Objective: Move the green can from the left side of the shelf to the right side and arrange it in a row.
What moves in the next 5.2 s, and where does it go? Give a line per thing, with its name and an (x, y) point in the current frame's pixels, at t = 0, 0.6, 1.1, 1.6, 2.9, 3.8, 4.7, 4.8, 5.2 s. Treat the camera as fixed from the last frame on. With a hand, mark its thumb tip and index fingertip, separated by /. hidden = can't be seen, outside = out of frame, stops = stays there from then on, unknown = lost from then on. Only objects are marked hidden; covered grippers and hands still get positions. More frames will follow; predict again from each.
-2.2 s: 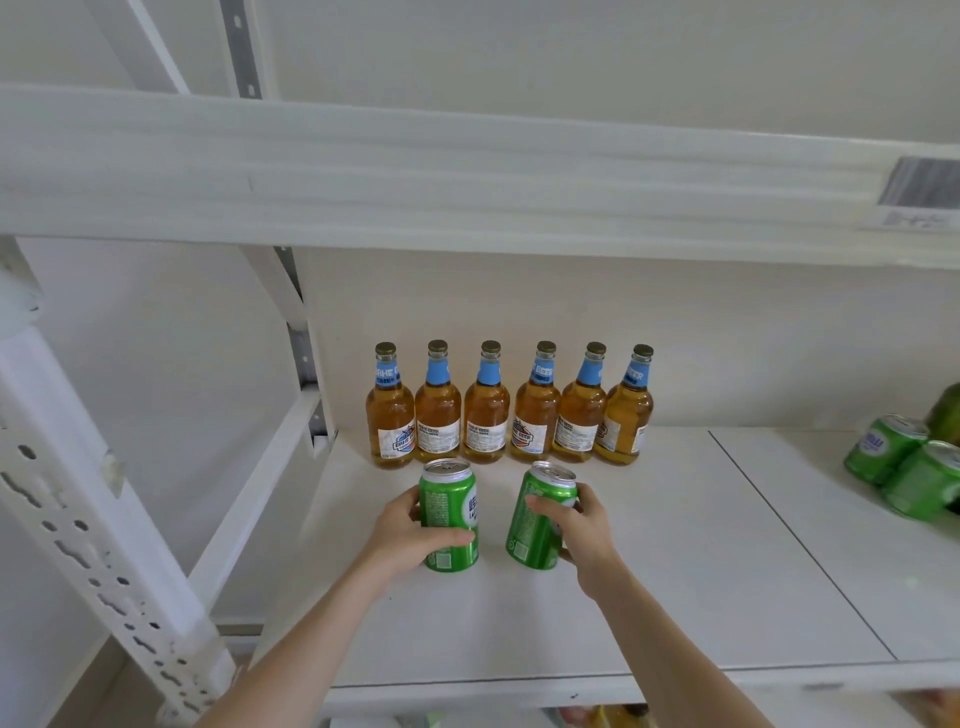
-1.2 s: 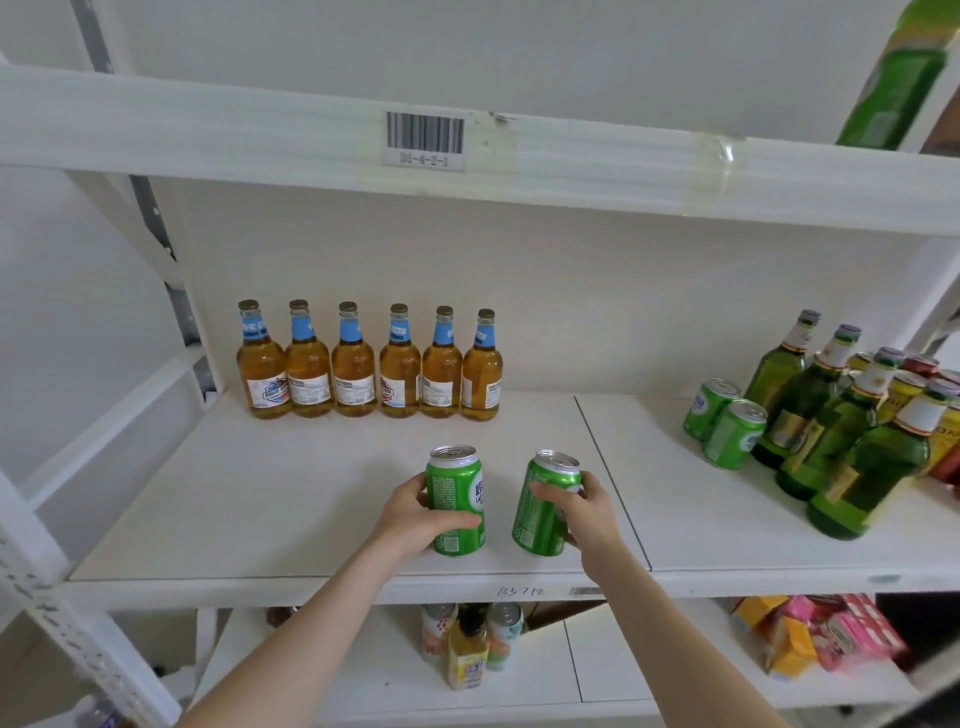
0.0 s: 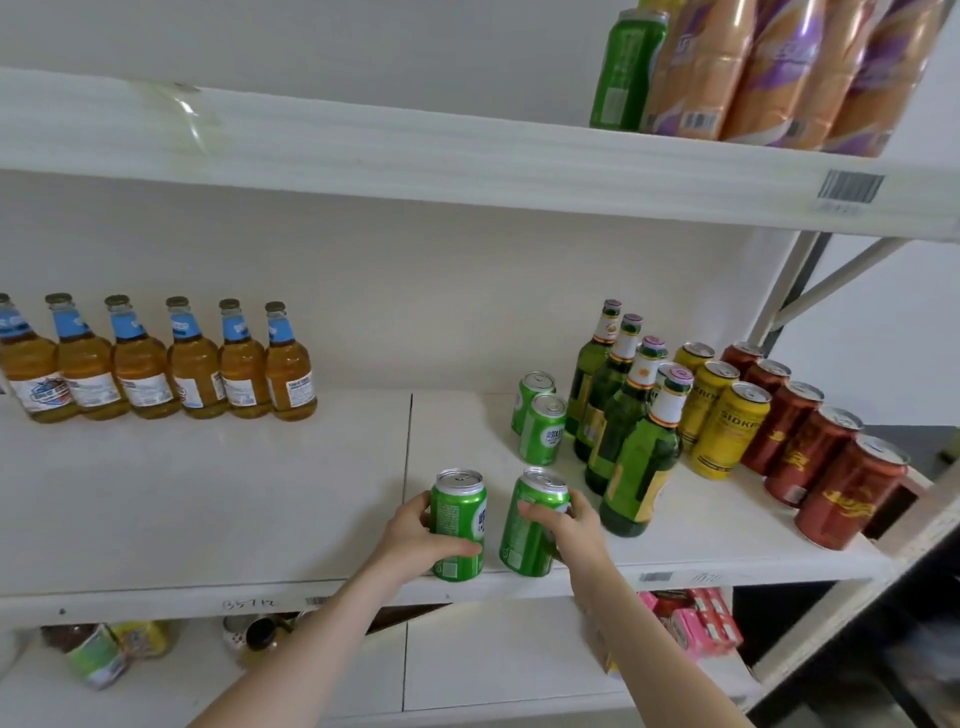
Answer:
green can: (458, 524) (497, 491) (490, 485) (487, 491) (568, 502) (573, 485) stops
green can: (534, 522) (558, 480) (553, 463) (555, 460) (556, 449) stops
left hand: (479, 551)/(457, 508) (518, 516)/(496, 474) (510, 512)/(489, 473) (490, 533)/(470, 484) (568, 543)/(550, 503) (478, 523)/(475, 498) (349, 708)/(355, 635) outside/(327, 656) outside/(196, 662)
right hand: (518, 509)/(539, 490) (544, 469)/(570, 449) (535, 456)/(568, 434) (548, 465)/(577, 450) (571, 496)/(585, 475) (589, 522)/(598, 514) outside/(500, 668) outside/(472, 685) outside/(334, 690)

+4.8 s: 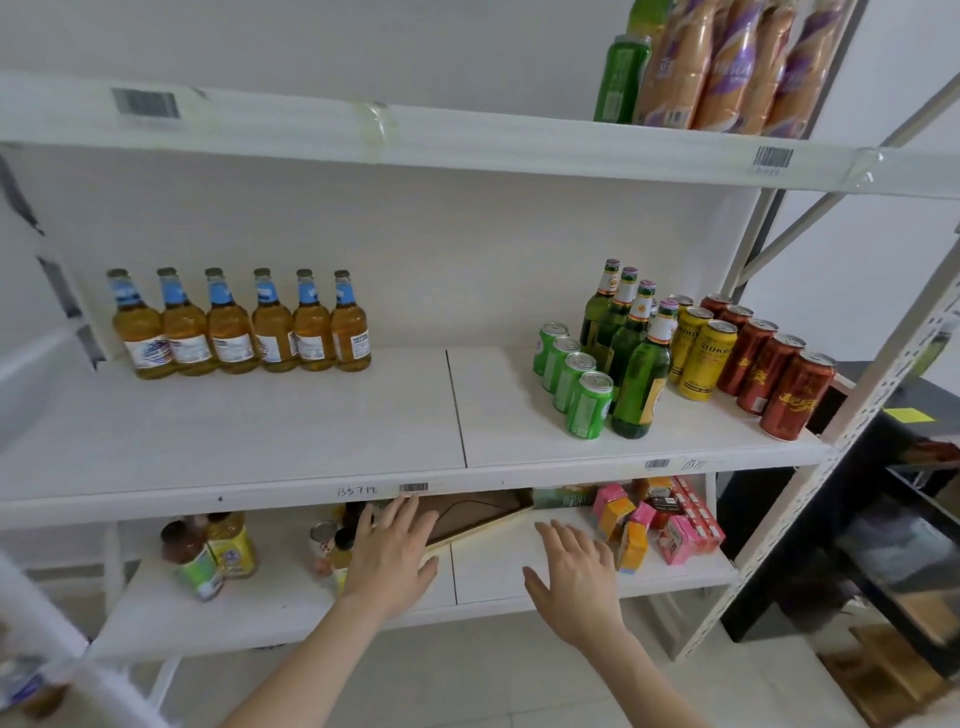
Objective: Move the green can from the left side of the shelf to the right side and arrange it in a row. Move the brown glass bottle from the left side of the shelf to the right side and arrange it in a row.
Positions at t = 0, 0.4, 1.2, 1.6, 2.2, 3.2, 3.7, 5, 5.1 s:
brown glass bottle with blue neck label: (350, 329) (350, 329) (350, 329) (350, 329) (351, 328) (356, 346) (353, 365) (494, 408) (507, 405)
brown glass bottle with blue neck label: (312, 329) (312, 329) (312, 329) (312, 329) (318, 331) (317, 350) (298, 374) (416, 420) (431, 416)
left hand: (438, 550)/(432, 507) (343, 557)/(346, 510) (289, 435)/(289, 401) (294, 370)/(286, 341) (315, 302)/(298, 272) (318, 300)/(316, 305) (300, 317)/(300, 319) (427, 359)/(425, 362) (443, 357)/(441, 361)
right hand: (524, 559)/(539, 516) (425, 567)/(447, 518) (354, 435)/(374, 399) (346, 369)/(366, 342) (342, 332)/(366, 313) (335, 356)/(359, 330) (330, 374)/(358, 350) (471, 423)/(494, 390) (485, 419)/(507, 387)

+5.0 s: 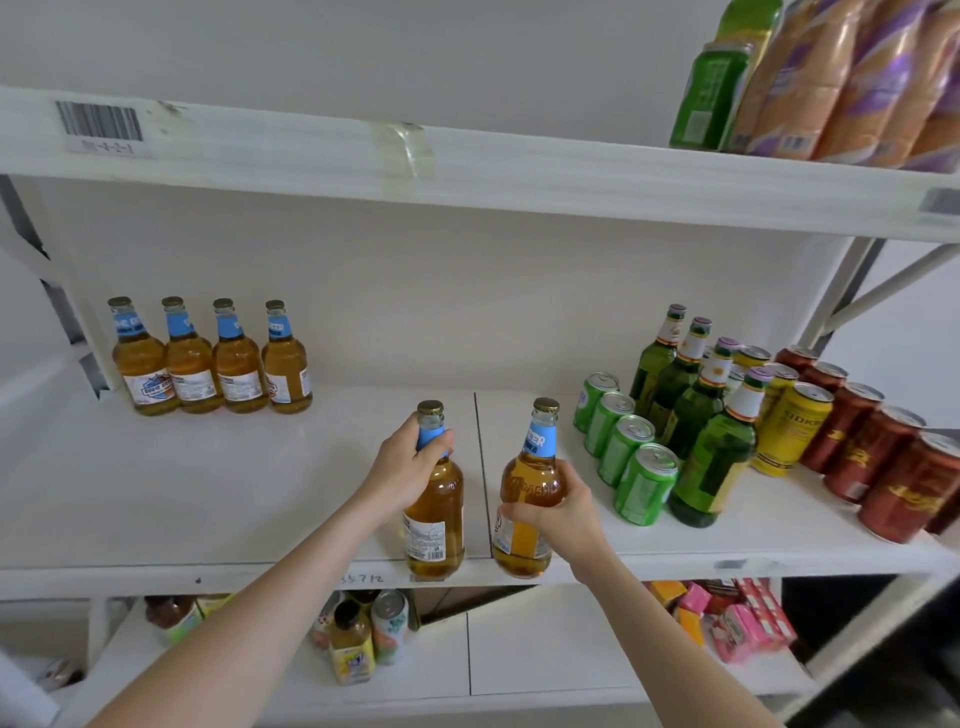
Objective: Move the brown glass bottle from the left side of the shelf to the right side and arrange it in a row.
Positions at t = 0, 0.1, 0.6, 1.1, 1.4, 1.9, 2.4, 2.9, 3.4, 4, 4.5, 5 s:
brown glass bottle with blue neck label: (531, 497) (547, 494) (561, 427) (561, 397) (556, 392) (554, 392) stops
brown glass bottle with blue neck label: (434, 501) (452, 497) (491, 429) (505, 399) (506, 389) stops
left hand: (451, 430)/(449, 432) (470, 428)/(467, 430) (508, 381)/(504, 384) (518, 358)/(514, 360) (520, 352)/(516, 351) (515, 370)/(507, 363) (518, 404)/(500, 378) (520, 402)/(501, 377) (488, 412)/(482, 395) (449, 487)/(446, 456) (428, 505)/(426, 466) (318, 572)/(321, 517)
right hand: (501, 513)/(531, 468) (518, 508)/(546, 463) (538, 436)/(563, 408) (537, 404)/(565, 380) (532, 400)/(561, 375) (532, 416)/(559, 386) (536, 416)/(561, 392) (536, 412)/(564, 387) (538, 421)/(561, 401) (535, 484)/(549, 444) (520, 523)/(534, 473) (408, 593)/(429, 531)

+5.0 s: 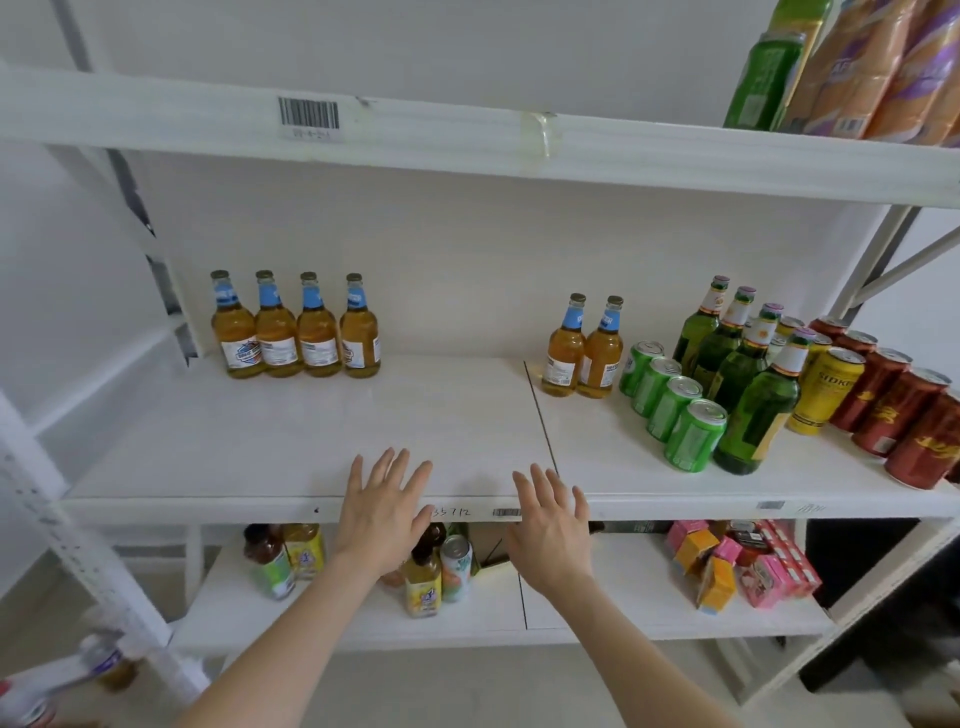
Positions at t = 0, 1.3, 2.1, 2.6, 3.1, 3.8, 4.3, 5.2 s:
brown glass bottle with blue neck label: (358, 333) (358, 333) (361, 335) (364, 343) (366, 361) (371, 384) (414, 412) (545, 415)
brown glass bottle with blue neck label: (318, 332) (318, 332) (320, 333) (318, 339) (298, 356) (298, 380) (330, 411) (461, 411)
left hand: (431, 497)/(426, 454) (290, 362)/(291, 331) (333, 302)/(324, 294) (329, 307)/(322, 310) (305, 313)/(303, 315) (307, 332)/(305, 335) (340, 359)/(336, 364) (479, 364)/(469, 367)
right hand: (507, 515)/(518, 467) (350, 366)/(369, 333) (342, 343)/(374, 325) (344, 351)/(375, 329) (344, 361)/(381, 347) (348, 390)/(384, 369) (387, 418)/(429, 393) (520, 419)/(555, 397)

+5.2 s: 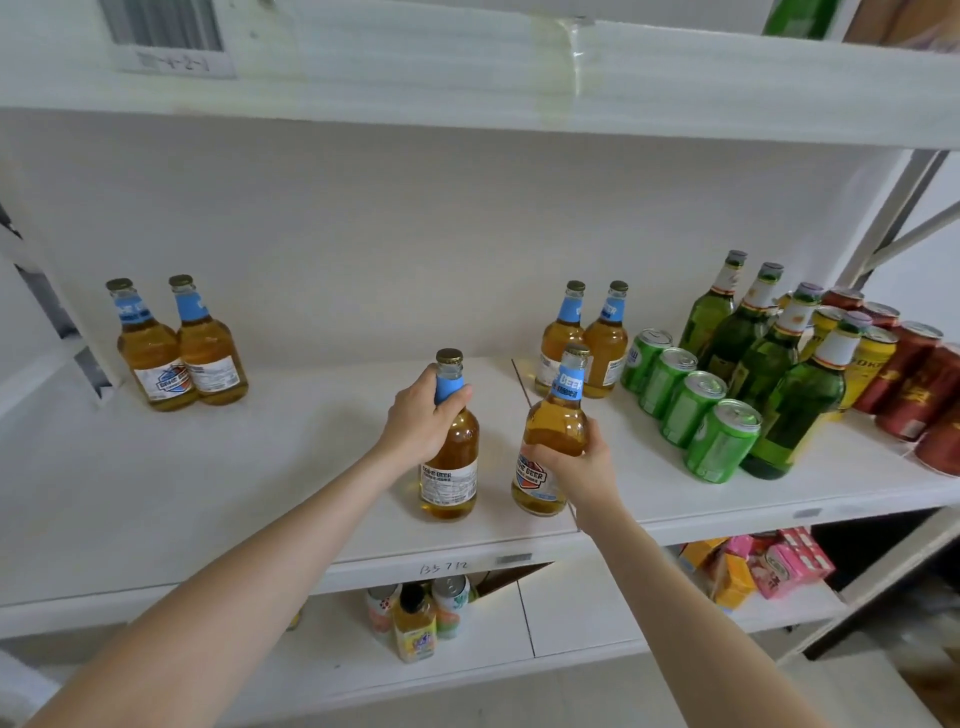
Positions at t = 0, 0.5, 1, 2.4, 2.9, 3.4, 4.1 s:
brown glass bottle with blue neck label: (552, 440) (654, 428) (651, 389) (629, 377) (621, 371) stops
brown glass bottle with blue neck label: (449, 446) (574, 442) (585, 399) (562, 390) stops
left hand: (467, 385)/(455, 388) (588, 382)/(570, 379) (601, 349)/(585, 345) (571, 434)/(554, 403) (573, 420)/(543, 397) (573, 415)/(541, 393) (545, 487)/(520, 473)
right hand: (522, 448)/(561, 414) (627, 440)/(650, 405) (626, 403)/(648, 371) (612, 410)/(640, 374) (604, 407)/(636, 368) (604, 408)/(631, 372) (609, 470)/(629, 424)

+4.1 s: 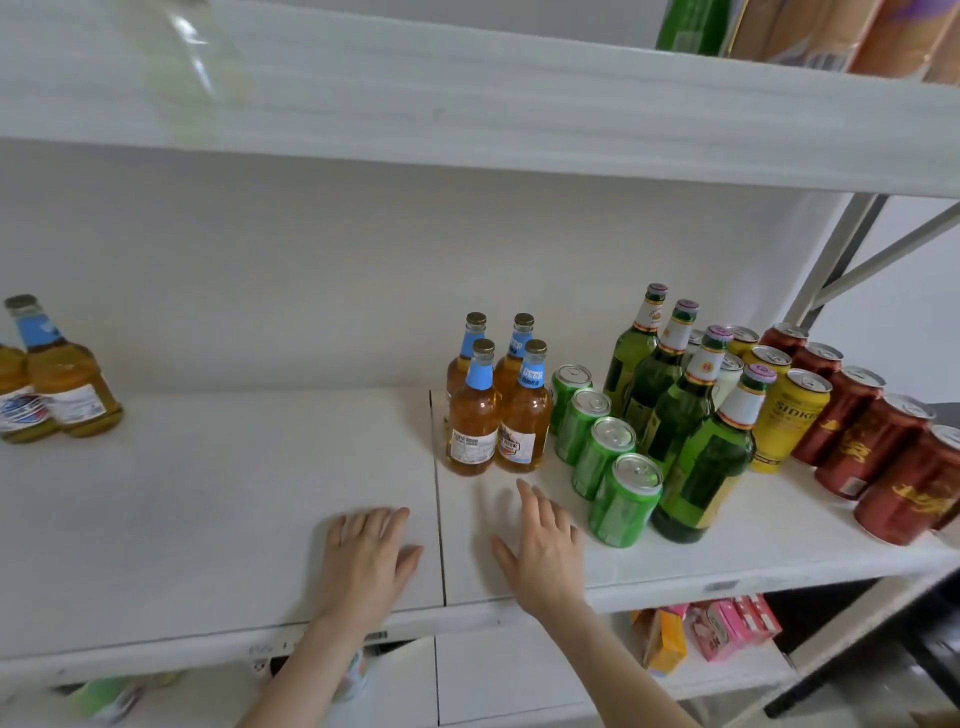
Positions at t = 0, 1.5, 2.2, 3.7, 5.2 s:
brown glass bottle with blue neck label: (69, 378) (69, 378) (69, 378) (65, 439) (223, 578)
brown glass bottle with blue neck label: (14, 390) (14, 390) (14, 390) outside (47, 591)
left hand: (414, 550)/(397, 528) outside outside outside (49, 516)/(56, 508)
right hand: (494, 530)/(525, 475) (35, 588)/(99, 514) (41, 402)/(98, 356) (10, 444)/(64, 406) (165, 574)/(230, 527)

